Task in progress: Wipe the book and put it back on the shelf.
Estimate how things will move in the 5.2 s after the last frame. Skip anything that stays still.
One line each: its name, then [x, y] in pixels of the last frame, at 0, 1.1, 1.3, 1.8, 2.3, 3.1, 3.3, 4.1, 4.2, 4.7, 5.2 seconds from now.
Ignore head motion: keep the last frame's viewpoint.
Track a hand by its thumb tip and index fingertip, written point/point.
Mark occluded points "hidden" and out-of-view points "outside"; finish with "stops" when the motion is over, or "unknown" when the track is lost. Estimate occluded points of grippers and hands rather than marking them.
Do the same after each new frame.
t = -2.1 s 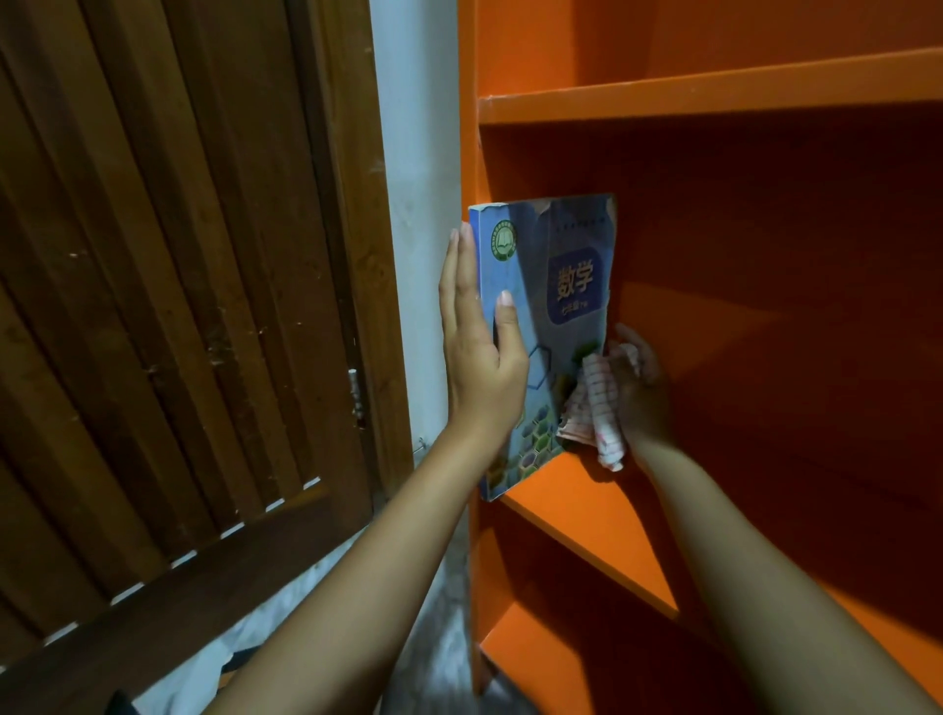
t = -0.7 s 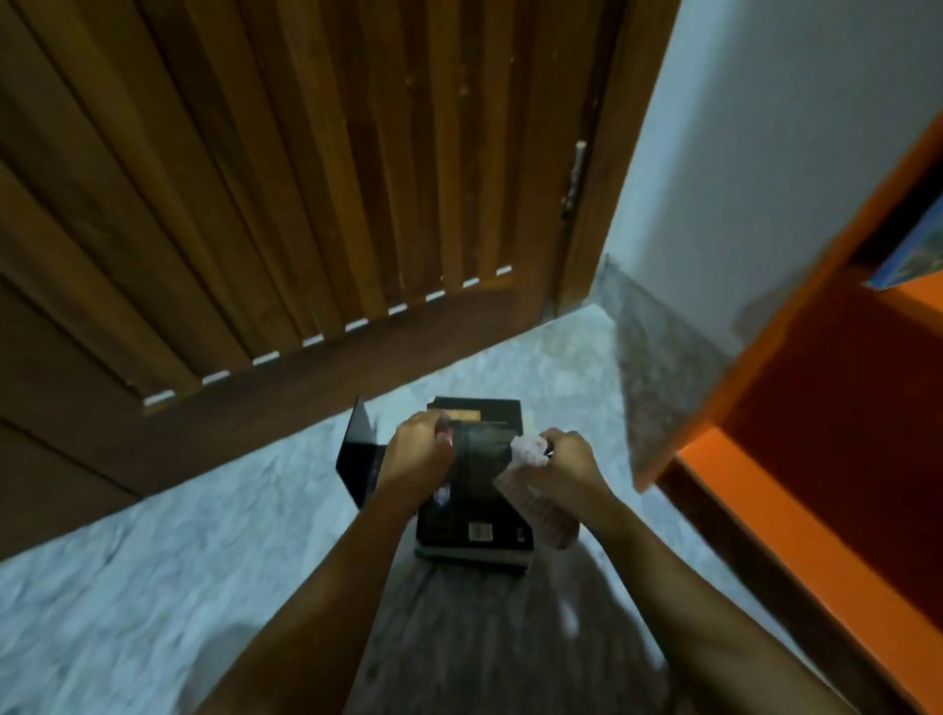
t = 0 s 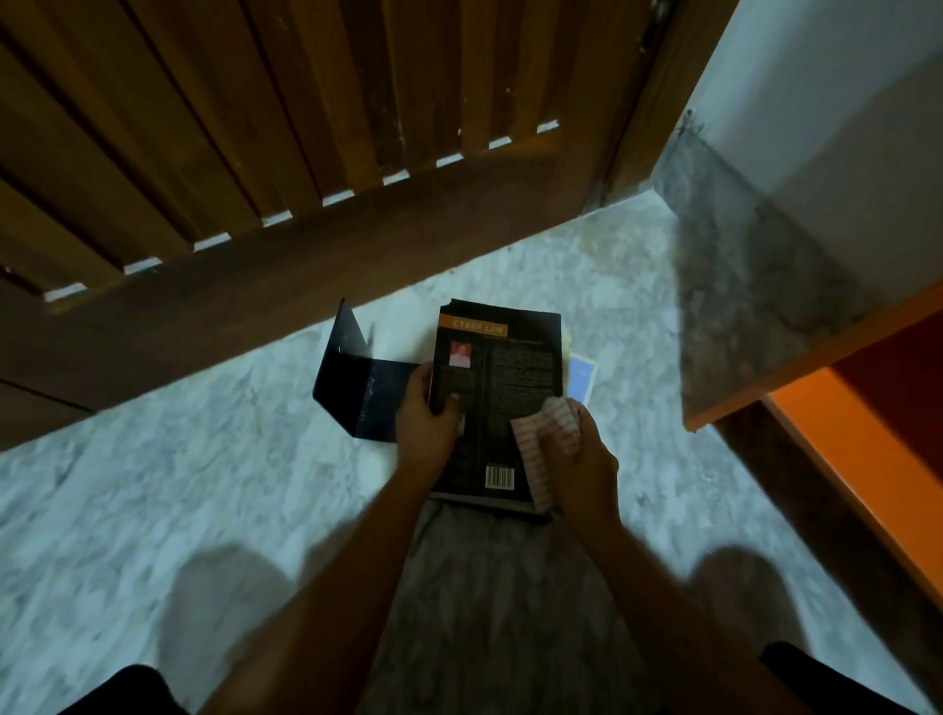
white cloth with pink stripes: [539, 445] [904, 321] hidden hidden hidden hidden hidden hidden hidden hidden hidden
black Cyber Law book: [494, 401] [902, 335] hidden hidden hidden hidden hidden hidden hidden hidden hidden
left hand: [453, 393]/[437, 360] [767, 255]/outside unknown
right hand: [547, 421]/[552, 404] outside unknown

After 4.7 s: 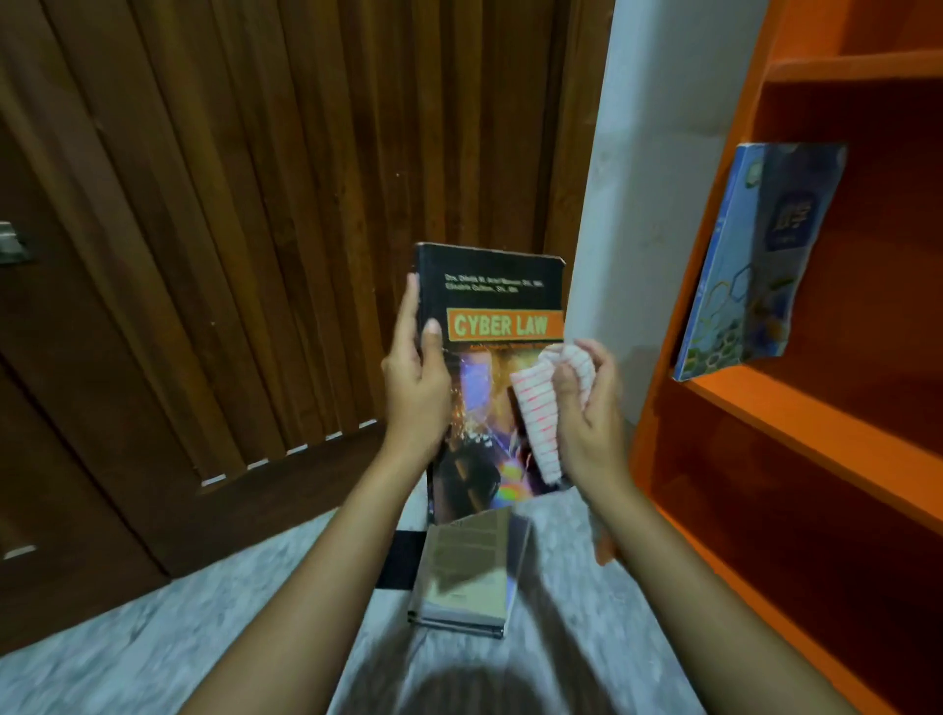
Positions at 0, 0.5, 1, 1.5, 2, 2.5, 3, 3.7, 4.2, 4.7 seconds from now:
white cloth with pink stripes: [542, 405] [609, 315] [538, 372] [479, 442] [586, 424] [769, 368] [798, 355] [787, 335] [827, 316] [656, 328]
black Cyber Law book: [491, 380] [531, 380] [521, 376] [469, 339] [520, 338] [717, 288] [786, 284] [768, 273] [796, 264] [762, 280]
left hand: [433, 328]/[410, 280] [470, 329]/[445, 274] [473, 322]/[452, 274] [403, 298]/[379, 269] [448, 286]/[427, 246] [637, 233]/[622, 173] [778, 268]/[724, 200] [752, 267]/[735, 204] [747, 260]/[730, 190] [592, 281]/[584, 257]
right hand: [557, 359]/[566, 336] [628, 272]/[640, 271] [549, 333]/[562, 324] [480, 423]/[490, 404] [587, 382]/[591, 365] [766, 318]/[771, 286] [816, 312]/[829, 289] [800, 292]/[801, 276] [855, 270]/[860, 257] [656, 286]/[651, 278]

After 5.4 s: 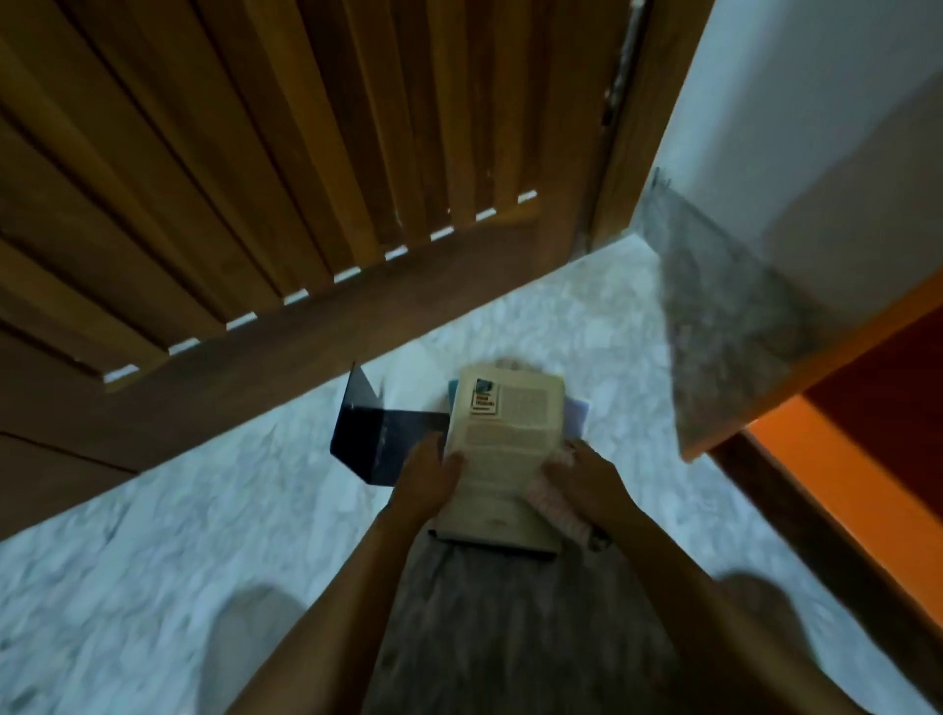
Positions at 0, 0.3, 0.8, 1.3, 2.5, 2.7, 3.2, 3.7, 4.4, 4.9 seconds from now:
white cloth with pink stripes: [554, 501] [521, 503] [508, 500] [591, 244] [649, 431] outside outside outside [896, 658] outside
pale green Kompilasi Hukum Telematika book: [501, 454] [499, 452] [476, 452] [593, 433] hidden hidden hidden hidden hidden hidden
left hand: [461, 450]/[448, 441] [467, 445]/[454, 438] [434, 422]/[439, 404] [529, 352]/[524, 291] unknown
right hand: [548, 458]/[551, 449] [529, 451]/[533, 444] [514, 451]/[512, 447] [639, 148]/[655, 138] unknown

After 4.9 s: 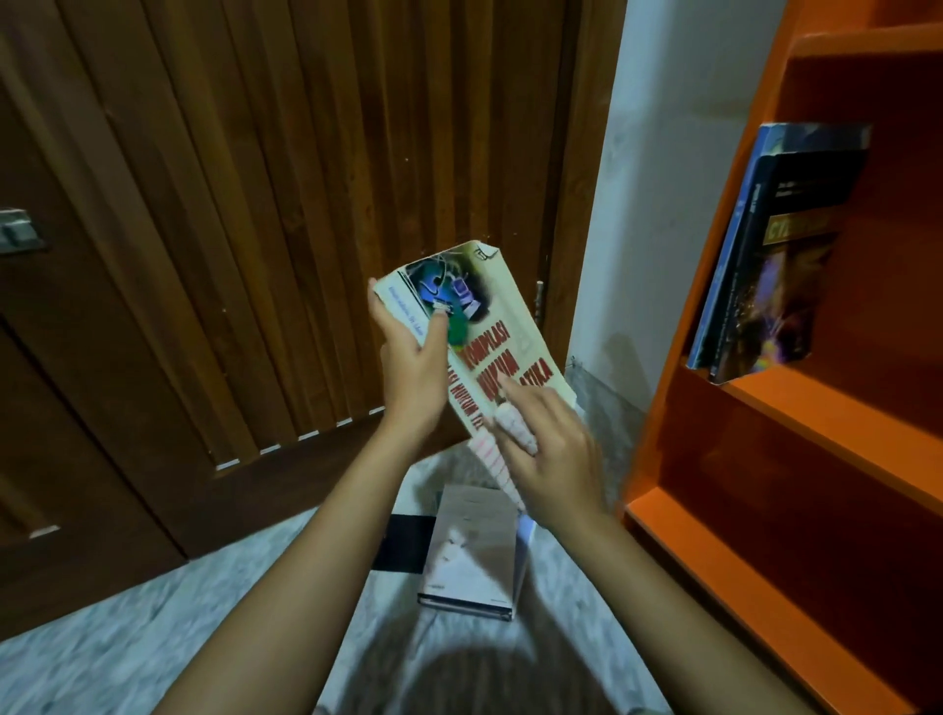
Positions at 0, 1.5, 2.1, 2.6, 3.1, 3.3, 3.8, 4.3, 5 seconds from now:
white cloth with pink stripes: [501, 445] [534, 388] [625, 406] [897, 340] [845, 336] [830, 334] [827, 347] [897, 315] [538, 500]
pale green Kompilasi Hukum Telematika book: [474, 342] [477, 383] [540, 358] [801, 286] [794, 295] [787, 290] [783, 288] [802, 279] [780, 300]
left hand: [439, 310]/[380, 273] [421, 303]/[377, 258] [493, 271]/[462, 222] [812, 163]/[783, 84] [835, 229]/[789, 153] [825, 227]/[777, 154] [819, 226]/[779, 145] [807, 223]/[779, 138] [461, 433]/[455, 422]
right hand: [490, 422]/[500, 380] [536, 353]/[539, 363] [618, 347]/[617, 328] [900, 266]/[892, 260] [866, 284]/[829, 308] [844, 285]/[816, 310] [831, 290]/[829, 287] [921, 263]/[916, 264] [522, 465]/[528, 469]

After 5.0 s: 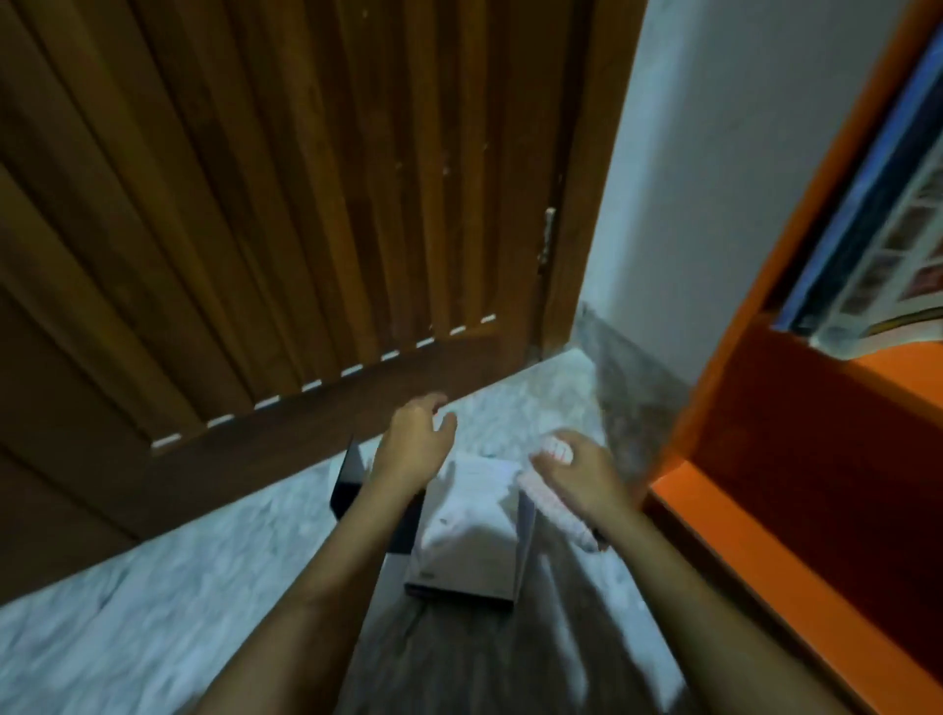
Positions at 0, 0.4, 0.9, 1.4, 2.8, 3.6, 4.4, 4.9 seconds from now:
white cloth with pink stripes: [553, 498] [505, 563] [490, 570] [519, 482] [595, 331] [654, 430] [584, 459] [547, 453]
white Allah book with veiled face: [469, 528] [465, 522] [460, 520] [474, 466] [515, 249] [523, 281] [515, 352] [484, 275]
left hand: [452, 410]/[444, 394] [426, 513]/[419, 504] [428, 499]/[420, 491] [440, 433]/[430, 408] [430, 243]/[380, 188] [383, 250]/[367, 168] [613, 250]/[417, 128] [398, 209]/[233, 125]
right hand: [532, 453]/[539, 457] [498, 528]/[512, 508] [491, 534]/[500, 518] [530, 437]/[539, 445] [586, 301]/[619, 287] [638, 343]/[657, 263] [563, 433]/[585, 364] [511, 430]/[537, 360]

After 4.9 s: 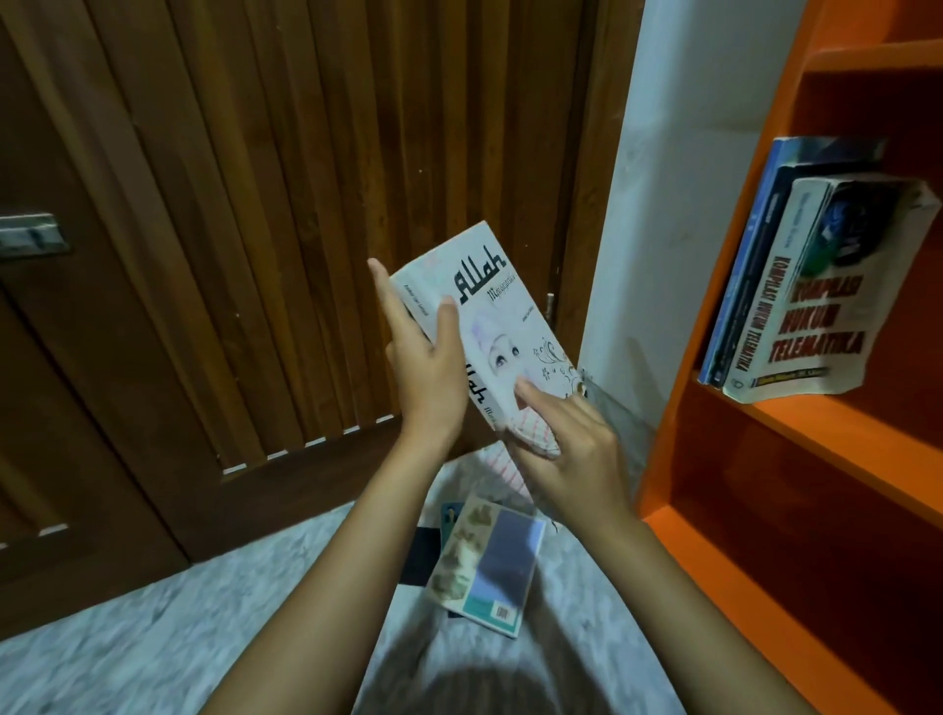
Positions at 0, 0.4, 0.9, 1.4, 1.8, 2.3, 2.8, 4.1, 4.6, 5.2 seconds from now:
white cloth with pink stripes: [526, 442] [503, 277] [529, 324] [567, 397] [604, 403] [846, 375] [883, 345] [851, 292] [554, 498] [522, 607]
white Allah book with veiled face: [489, 336] [550, 398] [518, 370] [475, 355] [512, 352] [813, 347] [869, 301] [861, 278] [861, 278] hidden
left hand: [447, 303]/[371, 264] [471, 297]/[432, 246] [439, 285]/[411, 248] [384, 291]/[352, 272] [426, 269]/[399, 238] [761, 239]/[733, 173] [878, 237]/[815, 161] [781, 223]/[766, 176] [494, 426]/[492, 421] [450, 560]/[446, 556]
right hand: [505, 428]/[520, 387] [501, 222]/[517, 236] [517, 301]/[536, 305] [575, 370]/[589, 381] [616, 354]/[621, 360] [902, 292]/[882, 299] [939, 269]/[910, 282] [880, 218]/[881, 230] [545, 461]/[548, 463] [518, 566]/[534, 563]

